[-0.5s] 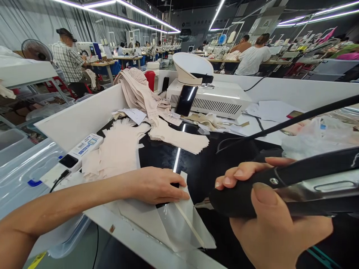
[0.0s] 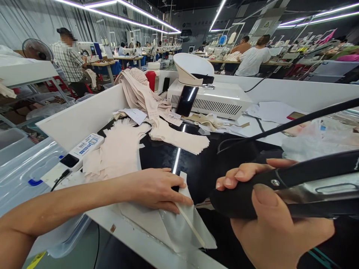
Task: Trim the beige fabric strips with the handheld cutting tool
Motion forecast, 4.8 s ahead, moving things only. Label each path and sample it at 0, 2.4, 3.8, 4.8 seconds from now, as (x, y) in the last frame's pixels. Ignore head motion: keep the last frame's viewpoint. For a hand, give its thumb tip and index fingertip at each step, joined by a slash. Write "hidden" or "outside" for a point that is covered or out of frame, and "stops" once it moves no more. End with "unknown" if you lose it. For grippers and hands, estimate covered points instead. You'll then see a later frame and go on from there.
black handheld cutting tool: (300, 188) outside stops
beige fabric piece: (176, 218) (173, 201) (175, 135) (178, 141)
left hand: (181, 212)/(187, 203) (169, 180)/(172, 185) (168, 119)/(161, 120) (171, 135)/(175, 132)
right hand: (244, 170)/(262, 164) (298, 192)/(351, 191) (190, 132)/(191, 138) (186, 135)/(188, 134)

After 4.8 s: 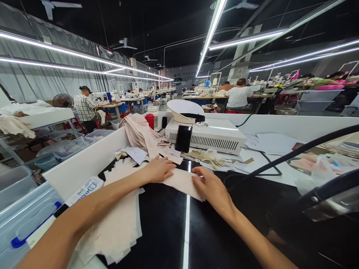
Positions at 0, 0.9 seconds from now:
left hand: (172, 174)/(176, 171) (167, 170)/(169, 162)
right hand: (189, 174)/(191, 172) (191, 189)/(180, 180)

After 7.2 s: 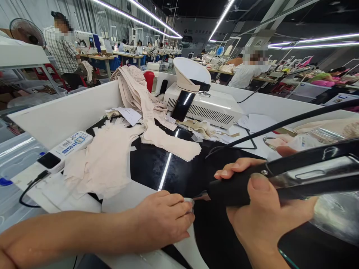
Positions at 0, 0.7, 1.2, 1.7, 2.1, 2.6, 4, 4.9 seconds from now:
black handheld cutting tool: (292, 176) (297, 177) (297, 175) (309, 174) (302, 175) (301, 174) (296, 175) hidden
beige fabric piece: (167, 222) (165, 221) (164, 221) (162, 220) (161, 220) (161, 220) (161, 219) (158, 191)
left hand: (191, 232)/(189, 217) (187, 232)/(190, 214) (190, 231)/(189, 212) (187, 230)/(188, 212) (187, 230)/(189, 211) (187, 230)/(189, 211) (183, 228)/(189, 210) (194, 257)/(193, 243)
right hand: (241, 164)/(274, 151) (238, 162)/(271, 150) (236, 162)/(272, 151) (248, 159)/(286, 149) (243, 163)/(262, 163) (240, 161)/(260, 163) (239, 166)/(269, 152) (322, 231)/outside

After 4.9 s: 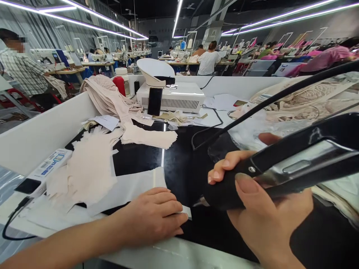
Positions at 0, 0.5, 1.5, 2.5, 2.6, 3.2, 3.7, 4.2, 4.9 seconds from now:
black handheld cutting tool: (292, 166) (280, 171) (272, 169) (288, 181) (285, 180) (272, 183) (272, 182) (271, 177) (263, 164)
beige fabric piece: (147, 184) (141, 181) (139, 180) (142, 177) (141, 176) (142, 178) (143, 178) (143, 178) (145, 181)
left hand: (185, 228)/(184, 218) (179, 224)/(181, 212) (177, 220)/(181, 210) (170, 204)/(175, 205) (171, 203)/(173, 205) (172, 201)/(173, 205) (168, 198)/(175, 203) (167, 200)/(172, 205) (170, 207)/(177, 211)
right hand: (231, 165)/(255, 135) (224, 171)/(237, 154) (212, 168)/(232, 161) (221, 175)/(244, 153) (221, 175)/(245, 151) (216, 173)/(242, 148) (220, 175)/(248, 146) (220, 168)/(247, 142) (203, 159)/(233, 141)

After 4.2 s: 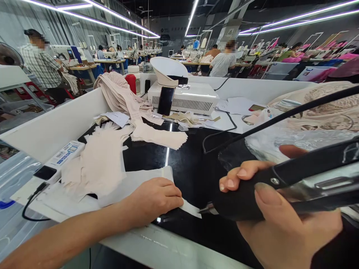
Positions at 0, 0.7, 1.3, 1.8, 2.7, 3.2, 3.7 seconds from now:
black handheld cutting tool: (306, 187) (296, 172) (300, 176) (295, 179) (316, 184) (306, 159) (261, 153)
beige fabric piece: (150, 176) (152, 179) (151, 177) (152, 176) (151, 174) (170, 187) (162, 199)
left hand: (174, 200)/(180, 206) (177, 208)/(184, 212) (175, 204)/(182, 209) (173, 202)/(181, 208) (177, 197)/(180, 201) (161, 198)/(161, 203) (176, 200)/(184, 182)
right hand: (244, 173)/(275, 148) (224, 162)/(258, 145) (232, 164)/(266, 148) (225, 170)/(254, 149) (241, 173)/(269, 153) (243, 152)/(260, 154) (216, 152)/(230, 149)

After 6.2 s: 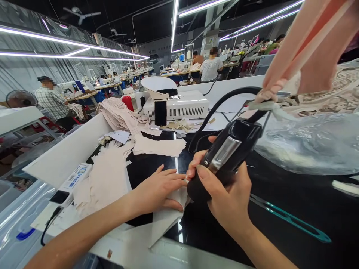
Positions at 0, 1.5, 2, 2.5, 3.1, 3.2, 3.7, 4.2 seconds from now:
black handheld cutting tool: hidden hidden (235, 156) (205, 135) (205, 136) (210, 137) (213, 138) (227, 143)
beige fabric piece: (168, 214) (173, 213) (174, 214) stops
left hand: (183, 212)/(188, 190) (165, 192)/(175, 192) (166, 194)/(176, 193) (171, 196)/(180, 192) (170, 196)/(181, 193) (169, 197)/(181, 194) (167, 195)/(180, 195) (174, 201)/(184, 202)

